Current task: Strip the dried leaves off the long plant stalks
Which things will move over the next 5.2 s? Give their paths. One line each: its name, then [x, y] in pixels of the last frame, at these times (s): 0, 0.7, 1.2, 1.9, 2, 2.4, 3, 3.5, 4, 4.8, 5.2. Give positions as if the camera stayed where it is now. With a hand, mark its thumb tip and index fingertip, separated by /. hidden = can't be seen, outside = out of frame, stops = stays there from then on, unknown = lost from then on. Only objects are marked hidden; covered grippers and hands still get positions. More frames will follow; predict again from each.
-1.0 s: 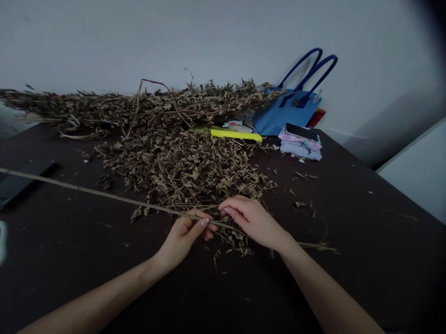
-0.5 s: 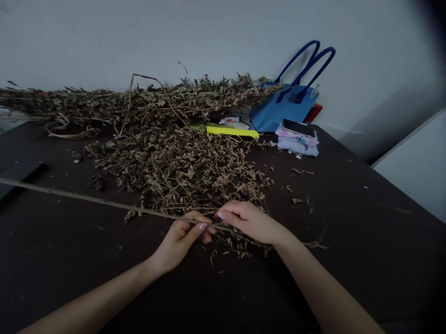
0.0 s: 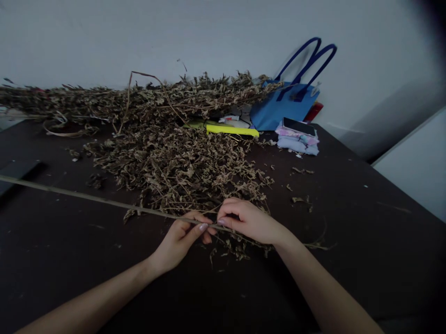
long dried plant stalk: [157, 212] [158, 206] [157, 205] [157, 204] [156, 203] [156, 204] [154, 202] [155, 201] [153, 201] [154, 203] [154, 198]
left hand: [208, 224]/[214, 229] [203, 218]/[208, 233] [199, 213]/[204, 217] [195, 211]/[200, 212] [194, 209]/[199, 210] [194, 208]/[198, 209] [191, 206]/[196, 208] [190, 205]/[196, 208] [189, 204]/[194, 205] [191, 206]/[196, 210] [186, 201]/[192, 203]
right hand: [220, 221]/[220, 227] [243, 188]/[240, 193] [259, 186]/[248, 186] [243, 199]/[237, 204] [247, 197]/[238, 201] [256, 190]/[248, 194] [259, 187]/[251, 188] [266, 182]/[258, 181] [273, 179]/[264, 175] [262, 184]/[257, 186] [268, 193]/[256, 190]

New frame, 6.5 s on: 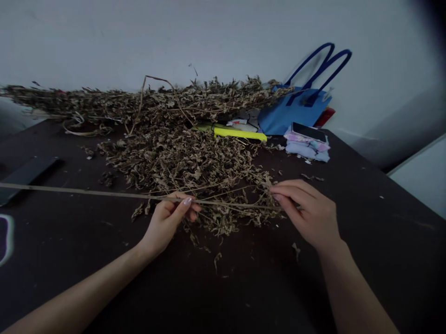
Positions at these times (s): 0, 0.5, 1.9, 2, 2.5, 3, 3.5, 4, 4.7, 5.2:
long dried plant stalk: [159, 198] [159, 203] [158, 201] [158, 201] [157, 197] [149, 191] [150, 192] [158, 200] [153, 192] [150, 190]
left hand: [192, 201]/[196, 204] [196, 206]/[200, 208] [194, 204]/[198, 204] [193, 202]/[197, 203] [190, 198]/[192, 198] [181, 190]/[183, 191] [183, 192]/[185, 193] [194, 202]/[195, 204] [182, 193]/[185, 195] [179, 189]/[181, 191]
right hand: [278, 198]/[270, 193] [220, 239]/[209, 219] [217, 231]/[218, 243] [218, 230]/[218, 241] [222, 227]/[214, 233] [224, 224]/[218, 229] [226, 223]/[221, 210] [214, 224]/[210, 226] [232, 210]/[226, 219] [226, 218]/[223, 225]

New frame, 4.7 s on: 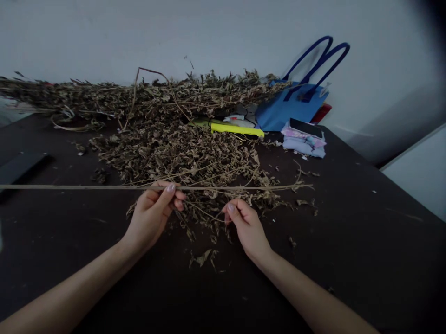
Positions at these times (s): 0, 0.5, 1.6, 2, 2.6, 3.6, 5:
long dried plant stalk: [148, 187] [144, 186] [156, 195] [156, 195] [157, 200] [155, 197] [150, 185]
left hand: [177, 188]/[181, 191] [175, 185]/[176, 187] [189, 198]/[192, 200] [190, 199]/[194, 203] [191, 202]/[195, 201] [189, 198]/[192, 198] [178, 186]/[181, 187]
right hand: [229, 205]/[223, 214] [223, 213]/[220, 220] [223, 208]/[219, 207] [222, 209]/[218, 210] [219, 212]/[219, 216] [225, 206]/[220, 202] [236, 201]/[233, 198]

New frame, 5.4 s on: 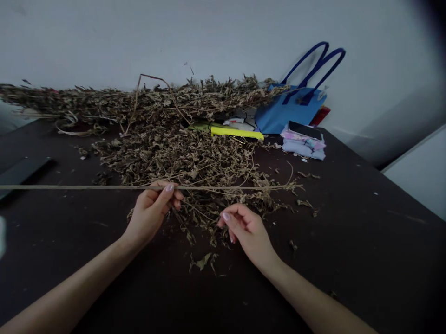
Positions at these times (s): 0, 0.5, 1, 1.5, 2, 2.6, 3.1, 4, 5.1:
long dried plant stalk: [148, 187] [146, 187] [147, 188] [145, 184] [141, 181] [137, 179] [135, 179] [128, 174] [140, 186]
left hand: [176, 186]/[179, 188] [172, 186]/[176, 190] [171, 187]/[175, 190] [169, 183]/[173, 188] [164, 180]/[168, 183] [159, 178]/[165, 180] [157, 179]/[162, 179] [144, 172]/[149, 174] [165, 187]/[167, 189]
right hand: [225, 215]/[224, 220] [246, 198]/[249, 189] [242, 198]/[243, 188] [241, 199]/[243, 203] [237, 200]/[233, 205] [239, 201]/[235, 208] [240, 200]/[233, 202] [250, 195]/[244, 195] [248, 197]/[243, 196]

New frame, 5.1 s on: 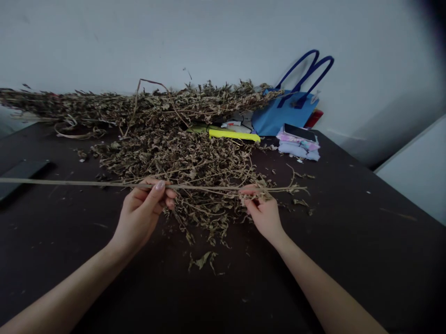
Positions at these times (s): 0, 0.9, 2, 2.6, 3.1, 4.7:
long dried plant stalk: [141, 186] [140, 178] [149, 185] [150, 183] [151, 183] [116, 172]
left hand: [166, 186]/[167, 187] [163, 179]/[165, 180] [176, 189]/[179, 194] [174, 189]/[177, 195] [174, 190]/[175, 191] [167, 181]/[177, 185]
right hand: [246, 196]/[241, 196] [248, 207]/[248, 223] [255, 177]/[259, 183] [266, 175]/[269, 179] [248, 186]/[244, 181] [253, 199]/[250, 201]

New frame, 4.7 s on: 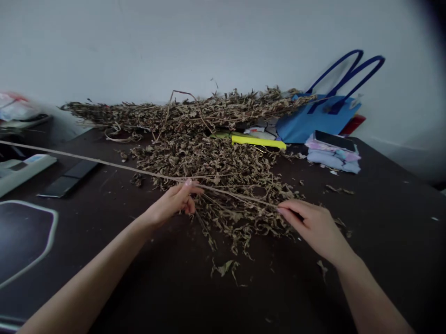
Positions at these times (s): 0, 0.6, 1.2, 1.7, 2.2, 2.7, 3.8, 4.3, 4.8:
long dried plant stalk: [155, 174] [175, 169] [178, 172] [182, 169] [183, 169] [172, 170] [163, 186] [160, 187] [159, 184]
left hand: [196, 186]/[204, 189] [232, 233]/[245, 210] unknown
right hand: [281, 211]/[277, 212] [285, 208]/[280, 210] [282, 209]/[278, 211] [286, 207]/[282, 210] [292, 207]/[286, 210] [285, 211]/[279, 213] [249, 232]/[241, 223] [362, 235]/[359, 200] [269, 231]/[257, 210]

